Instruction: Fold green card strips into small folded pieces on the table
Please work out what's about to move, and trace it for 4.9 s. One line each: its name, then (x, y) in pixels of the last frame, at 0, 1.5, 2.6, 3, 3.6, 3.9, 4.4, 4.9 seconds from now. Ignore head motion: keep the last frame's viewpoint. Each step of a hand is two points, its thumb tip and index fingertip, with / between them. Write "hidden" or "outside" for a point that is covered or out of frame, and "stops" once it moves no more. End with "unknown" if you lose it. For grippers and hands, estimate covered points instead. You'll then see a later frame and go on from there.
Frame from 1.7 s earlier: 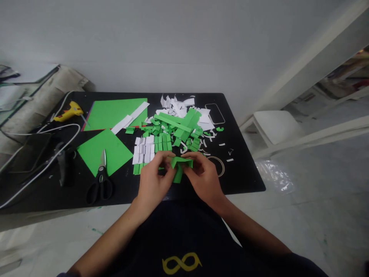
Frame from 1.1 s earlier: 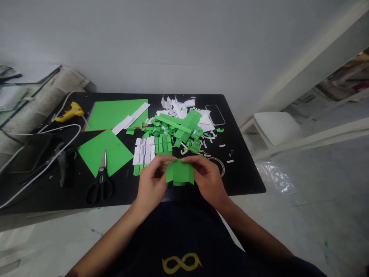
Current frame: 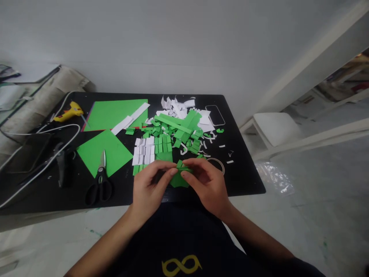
folded green card strip: (180, 175) (179, 179) (178, 185) (178, 188) (180, 188) (180, 187) (180, 188) (182, 185)
left hand: (175, 168)/(176, 167) (174, 172)/(176, 174) (174, 178)/(176, 178) (173, 179)/(177, 180) (174, 178)/(178, 180) (174, 176)/(176, 180) (175, 178)/(179, 181) (174, 175)/(177, 178)
right hand: (181, 173)/(182, 163) (178, 175)/(178, 173) (180, 179)/(180, 179) (182, 178)/(182, 183) (184, 176)/(183, 180) (182, 177)/(182, 179) (183, 173)/(183, 178) (184, 168)/(184, 173)

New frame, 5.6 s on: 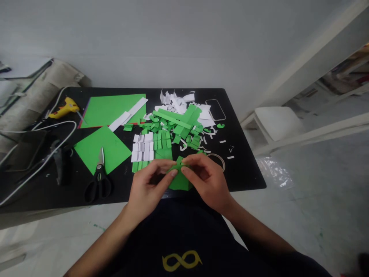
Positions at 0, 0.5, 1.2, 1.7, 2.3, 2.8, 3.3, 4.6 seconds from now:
left hand: (175, 171)/(176, 164) (175, 174)/(172, 159) (174, 172)/(170, 163) (172, 170)/(171, 168) (164, 168)/(173, 169) (170, 170)/(173, 165) (172, 171)/(173, 170) (173, 169)/(173, 172)
right hand: (181, 168)/(181, 166) (180, 172)/(182, 168) (183, 169)/(185, 166) (181, 167)/(183, 169) (189, 167)/(183, 168) (182, 170)/(183, 160) (180, 168)/(181, 170) (180, 166)/(181, 173)

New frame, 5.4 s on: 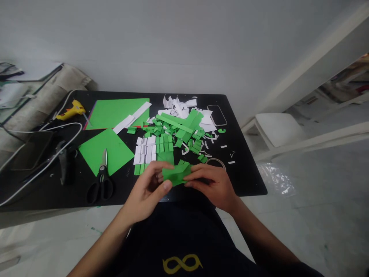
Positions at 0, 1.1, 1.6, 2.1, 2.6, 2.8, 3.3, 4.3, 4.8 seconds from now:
folded green card strip: (176, 175) (178, 168) (178, 168) (177, 170) (179, 169) (178, 171) (178, 178) (180, 170) (181, 181)
left hand: (172, 181)/(174, 169) (179, 174)/(167, 159) (178, 174)/(169, 164) (174, 168)/(169, 161) (173, 167)/(170, 162) (172, 163)/(168, 166) (173, 158)/(169, 157) (178, 172)/(176, 172) (174, 174)/(180, 177)
right hand: (184, 184)/(183, 180) (184, 171)/(187, 160) (181, 171)/(184, 169) (181, 189)/(181, 162) (179, 182)/(185, 162) (174, 190)/(182, 163) (179, 199)/(177, 164) (178, 176)/(183, 170) (189, 174)/(184, 173)

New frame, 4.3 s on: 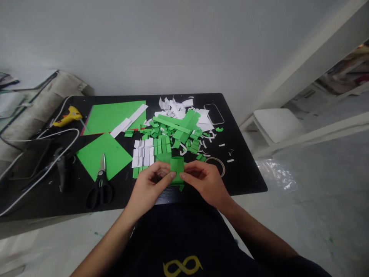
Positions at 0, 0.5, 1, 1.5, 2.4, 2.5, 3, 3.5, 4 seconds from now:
folded green card strip: (177, 172) (179, 182) (179, 181) (178, 178) (177, 178) (178, 177) (178, 177) (178, 167) (178, 171)
left hand: (175, 173)/(174, 174) (171, 175)/(178, 179) (168, 180)/(176, 180) (173, 177)/(172, 174) (173, 180)/(173, 174) (173, 179)/(173, 171) (173, 176)/(176, 176) (173, 167)/(176, 167) (173, 174)/(176, 172)
right hand: (176, 178)/(180, 171) (187, 175)/(181, 175) (179, 175)/(179, 172) (181, 176)/(179, 173) (180, 175)/(178, 176) (180, 175)/(178, 176) (180, 175)/(178, 175) (180, 165)/(177, 165) (180, 172)/(178, 171)

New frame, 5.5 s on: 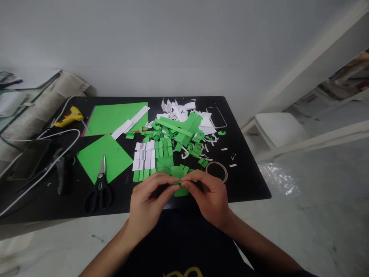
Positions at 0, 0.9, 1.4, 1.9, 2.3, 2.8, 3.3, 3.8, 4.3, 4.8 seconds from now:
left hand: (177, 185)/(178, 183) (172, 179)/(175, 182) (169, 171)/(171, 174) (175, 188)/(171, 163) (168, 174)/(163, 166) (168, 177)/(164, 170) (173, 178)/(166, 171) (175, 182)/(174, 177) (177, 182)/(176, 173) (178, 185)/(176, 178)
right hand: (182, 181)/(180, 183) (187, 175)/(178, 179) (178, 193)/(176, 173) (179, 187)/(181, 173) (182, 185)/(184, 173) (183, 176)/(186, 176) (189, 173)/(204, 173) (186, 182)/(193, 186) (183, 186)/(186, 185) (181, 189)/(185, 178)

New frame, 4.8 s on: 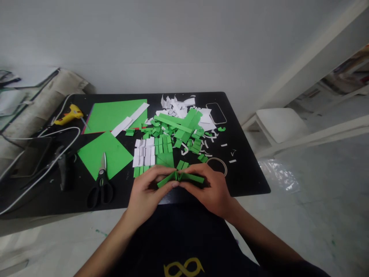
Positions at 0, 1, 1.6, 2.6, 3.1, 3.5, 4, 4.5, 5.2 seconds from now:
folded green card strip: (178, 176) (178, 189) (181, 185) (180, 179) (180, 184) (178, 185) (176, 186) (176, 186) (175, 189)
left hand: (177, 180)/(175, 173) (166, 183)/(174, 188) (177, 198)/(172, 188) (172, 187)/(168, 177) (174, 190)/(177, 179) (173, 191)/(174, 186) (165, 196)/(174, 190) (167, 203)/(174, 191) (168, 197)/(169, 185)
right hand: (180, 184)/(184, 173) (191, 189)/(182, 187) (191, 187)/(187, 183) (188, 189)/(192, 179) (185, 192)/(182, 181) (184, 192)/(180, 189) (185, 196)/(176, 191) (184, 203)/(178, 189) (187, 193)/(179, 182)

